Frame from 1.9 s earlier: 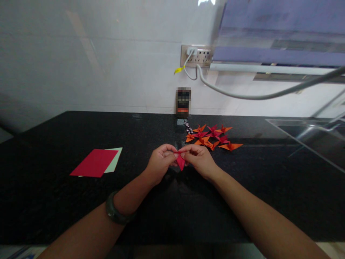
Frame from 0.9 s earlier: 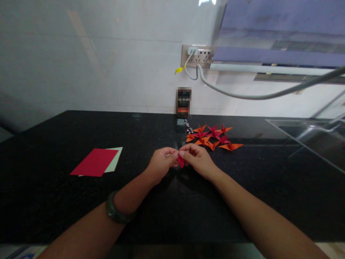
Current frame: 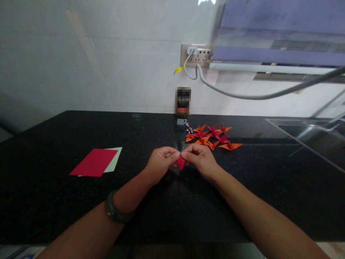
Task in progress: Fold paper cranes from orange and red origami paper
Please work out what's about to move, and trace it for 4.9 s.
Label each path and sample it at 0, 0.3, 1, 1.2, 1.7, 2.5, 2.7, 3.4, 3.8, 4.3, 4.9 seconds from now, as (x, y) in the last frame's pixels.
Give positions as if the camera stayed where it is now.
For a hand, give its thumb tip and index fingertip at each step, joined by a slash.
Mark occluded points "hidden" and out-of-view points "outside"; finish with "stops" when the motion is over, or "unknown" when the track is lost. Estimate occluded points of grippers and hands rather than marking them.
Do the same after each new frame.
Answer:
folded red origami paper: (181, 161) (181, 160) (179, 165) (177, 164) (177, 166) (180, 148) (182, 151) (179, 148) (180, 150) stops
right hand: (181, 154)/(184, 158) (182, 152)/(185, 158) (179, 157)/(185, 165) (178, 157)/(183, 165) (177, 158)/(184, 166) (185, 146)/(184, 152) (187, 144)/(184, 142) (180, 153)/(182, 149) (182, 151)/(182, 147) (183, 151)/(180, 148) (183, 150)/(176, 147)

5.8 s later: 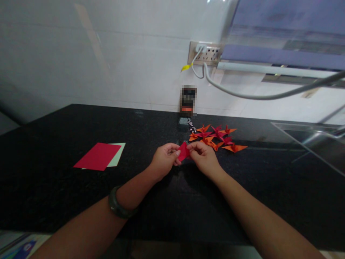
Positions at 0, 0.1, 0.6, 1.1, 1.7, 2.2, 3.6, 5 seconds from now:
left hand: (182, 152)/(181, 150) (181, 151)/(181, 150) (183, 149)/(181, 149) (182, 148)/(181, 152) (182, 148)/(181, 151) (187, 159)/(187, 148) (180, 144)/(184, 148) (181, 152)/(184, 150)
right hand: (190, 151)/(187, 150) (188, 150)/(185, 150) (183, 153)/(183, 157) (185, 151)/(185, 154) (183, 153)/(186, 157) (186, 149)/(188, 153) (186, 148)/(187, 149) (183, 153)/(178, 153)

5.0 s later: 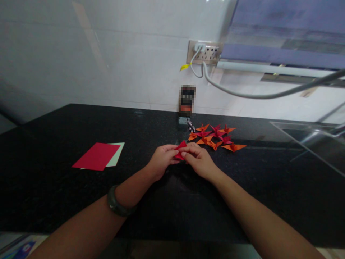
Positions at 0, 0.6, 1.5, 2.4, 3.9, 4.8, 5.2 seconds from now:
folded red origami paper: (181, 150) (180, 150) (184, 152) (181, 160) stops
left hand: (181, 152)/(183, 149) (179, 149)/(182, 149) (178, 143)/(184, 148) (184, 149)/(185, 152) stops
right hand: (182, 153)/(177, 152) (178, 159)/(176, 161) (185, 150)/(186, 156) (183, 153)/(189, 160) stops

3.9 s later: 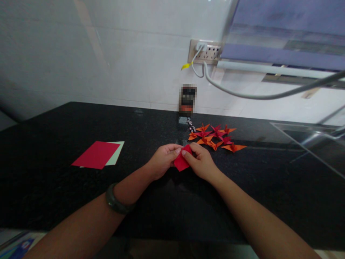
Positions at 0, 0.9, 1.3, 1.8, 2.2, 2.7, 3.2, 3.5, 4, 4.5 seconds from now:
right hand: (183, 151)/(191, 159) (183, 152)/(190, 159) (183, 153)/(190, 159) (183, 153)/(190, 159) (183, 153)/(190, 160) (183, 153)/(188, 160) (185, 149)/(188, 156) (186, 148)/(188, 154) (185, 149)/(184, 151) (182, 152)/(183, 151)

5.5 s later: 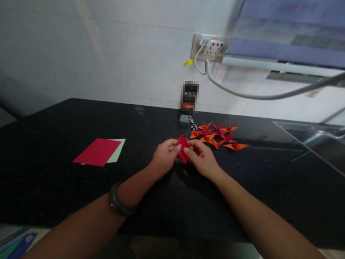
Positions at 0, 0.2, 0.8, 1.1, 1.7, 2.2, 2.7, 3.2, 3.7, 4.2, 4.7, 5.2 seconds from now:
folded red origami paper: (183, 149) (184, 149) (183, 151) (184, 151) (183, 154) (183, 155) (182, 156) (182, 157) (180, 159) (182, 158) (180, 162) (180, 162)
left hand: (184, 146)/(183, 146) (184, 146)/(184, 147) (186, 147)/(185, 149) (187, 147)/(186, 150) (188, 148)/(186, 153) (186, 149)/(185, 156) (186, 148)/(185, 156) (188, 148)/(182, 155) (180, 140)/(181, 155) (185, 147)/(182, 155) (183, 142)/(183, 158) (189, 149)/(186, 160)
right hand: (185, 149)/(184, 147) (190, 143)/(184, 147) (184, 149)/(184, 147) (184, 149)/(185, 148) (184, 151)/(186, 151) (183, 152)/(186, 153) (183, 152)/(186, 153) (183, 153)/(184, 153) (182, 155)/(184, 156) (182, 154)/(185, 155) (181, 156)/(184, 158) (182, 157)/(186, 159)

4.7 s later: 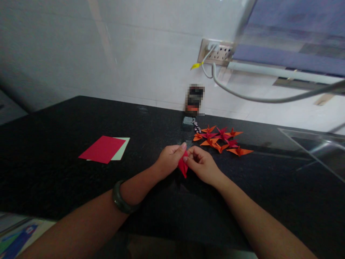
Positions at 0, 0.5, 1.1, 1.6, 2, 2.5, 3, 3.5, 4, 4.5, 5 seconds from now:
folded red origami paper: (183, 163) (183, 163) (182, 160) (184, 159) (186, 161) (183, 155) (179, 148) (183, 146) (186, 150) (186, 151) (186, 148)
left hand: (187, 144)/(186, 160) (192, 152)/(189, 162) (188, 146)/(187, 158) (190, 146)/(192, 156) (190, 146)/(192, 156) (188, 144)/(191, 152) (181, 137)/(181, 146) (182, 139)/(183, 142) (188, 147)/(188, 147) (194, 158)/(190, 144) (186, 146)/(189, 148)
right hand: (184, 158)/(187, 160) (185, 159)/(189, 161) (182, 157)/(183, 161) (183, 159)/(187, 164) (181, 159)/(184, 167) (182, 159)/(187, 168) (187, 153)/(189, 163) (191, 151)/(189, 153) (190, 153)/(190, 151) (193, 149)/(190, 150) (195, 148)/(191, 151)

